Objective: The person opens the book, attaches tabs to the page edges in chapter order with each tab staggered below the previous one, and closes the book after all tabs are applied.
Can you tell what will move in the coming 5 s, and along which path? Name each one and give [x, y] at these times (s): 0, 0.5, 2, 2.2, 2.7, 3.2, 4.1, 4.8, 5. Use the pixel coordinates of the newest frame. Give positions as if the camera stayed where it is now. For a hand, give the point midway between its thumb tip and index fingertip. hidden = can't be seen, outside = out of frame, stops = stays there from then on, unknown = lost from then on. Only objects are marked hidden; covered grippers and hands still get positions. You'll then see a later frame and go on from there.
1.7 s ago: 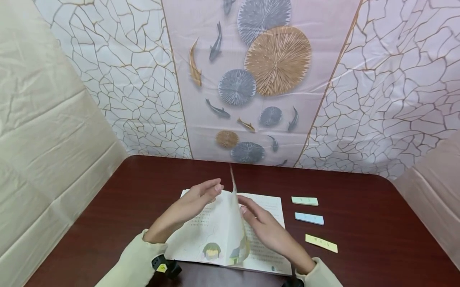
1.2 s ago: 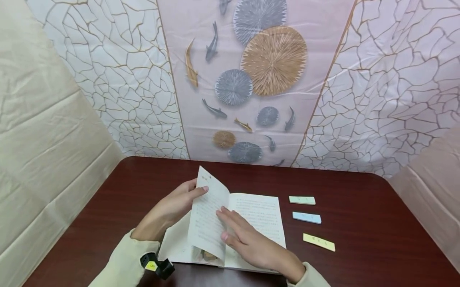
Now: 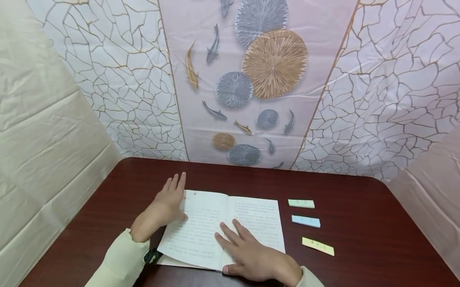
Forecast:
left hand: [192, 195] [211, 217] [209, 225] [209, 225] [209, 225] [210, 226] [240, 199] [218, 201] [207, 195]

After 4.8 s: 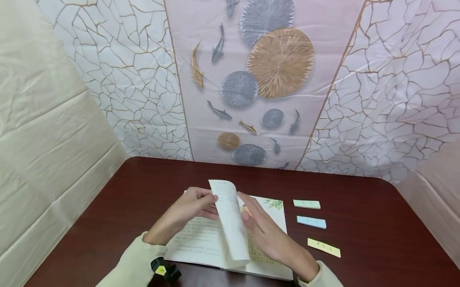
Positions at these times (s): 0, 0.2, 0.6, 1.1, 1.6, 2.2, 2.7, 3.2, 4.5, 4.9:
left hand: [223, 201] [212, 195] [196, 199] [190, 207] [193, 205] [218, 215] [218, 216] [218, 217] [218, 216] [225, 221]
right hand: [244, 200] [251, 197] [268, 212] [273, 213] unknown

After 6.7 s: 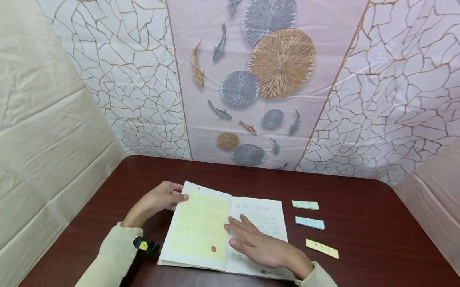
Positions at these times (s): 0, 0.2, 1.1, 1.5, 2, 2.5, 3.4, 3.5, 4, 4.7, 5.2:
left hand: [196, 193] [195, 195] [216, 215] [217, 217] [217, 218] [216, 219] [216, 219] [217, 219] [217, 219] [216, 219] [219, 221]

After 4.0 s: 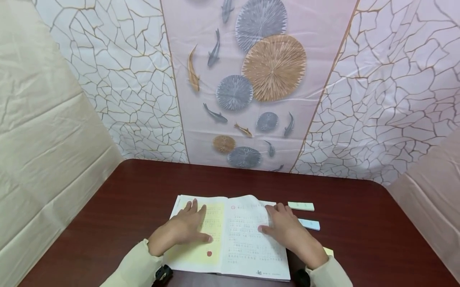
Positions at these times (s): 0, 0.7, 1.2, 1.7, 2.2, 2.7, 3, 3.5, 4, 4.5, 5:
left hand: [213, 221] [213, 220] [215, 223] [218, 193] [205, 191] [196, 207] [191, 212] [189, 210] [214, 218] stops
right hand: [267, 216] [269, 185] [251, 198] [236, 211] [224, 224] [224, 232] [226, 232] [227, 235] [226, 235] [225, 236] [254, 211]

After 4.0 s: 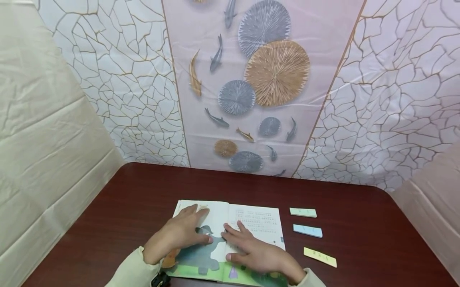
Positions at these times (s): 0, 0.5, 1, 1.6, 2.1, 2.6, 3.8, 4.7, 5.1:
left hand: [215, 223] [216, 225] [216, 226] [215, 225] [215, 225] [215, 225] [211, 199] [190, 221] [190, 209]
right hand: [227, 242] [227, 242] [256, 217] [270, 219] [269, 221] [269, 221] [224, 233] [224, 248] [223, 252]

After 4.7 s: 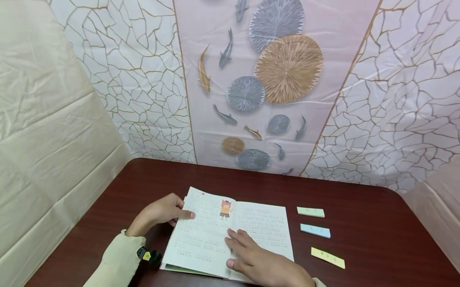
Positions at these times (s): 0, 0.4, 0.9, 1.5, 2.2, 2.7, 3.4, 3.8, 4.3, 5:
green sticky tab pad: [310, 211] [310, 211] [310, 211] [310, 211] [311, 212] [312, 213] [290, 210] [261, 236] [257, 243] [254, 244]
left hand: [196, 218] [197, 206] [222, 214] [231, 234] [231, 233] [231, 232] [231, 231] [231, 230] [242, 235] [247, 241]
right hand: [231, 246] [230, 250] [230, 252] [232, 249] [297, 203] [313, 213] [294, 211] [268, 235] [262, 243] [256, 245]

